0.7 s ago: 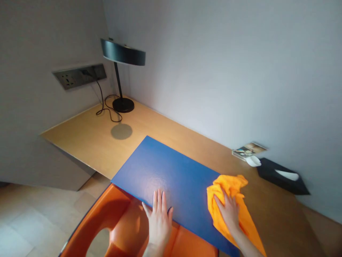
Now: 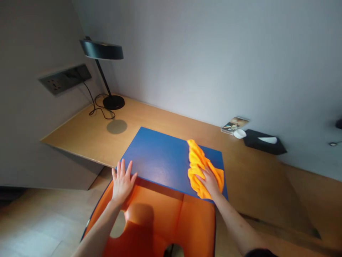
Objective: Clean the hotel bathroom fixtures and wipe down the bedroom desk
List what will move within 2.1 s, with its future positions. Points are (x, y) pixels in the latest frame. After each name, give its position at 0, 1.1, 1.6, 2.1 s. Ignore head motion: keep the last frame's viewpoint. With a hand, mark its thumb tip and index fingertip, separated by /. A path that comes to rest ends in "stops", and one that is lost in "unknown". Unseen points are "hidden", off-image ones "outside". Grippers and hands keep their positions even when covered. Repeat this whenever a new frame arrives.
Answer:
orange cleaning cloth: (203, 173) hidden outside (145, 180)
left hand: (135, 174)/(132, 165) (91, 237)/(89, 221) unknown

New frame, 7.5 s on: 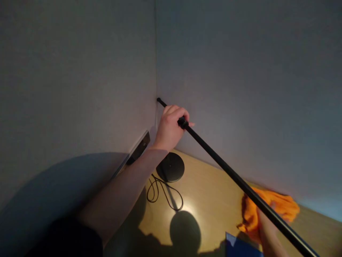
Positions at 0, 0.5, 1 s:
black desk lamp: (172, 151) (167, 167) (168, 170)
left hand: (190, 122)/(186, 123) (190, 120)/(190, 129) (192, 128)/(191, 133)

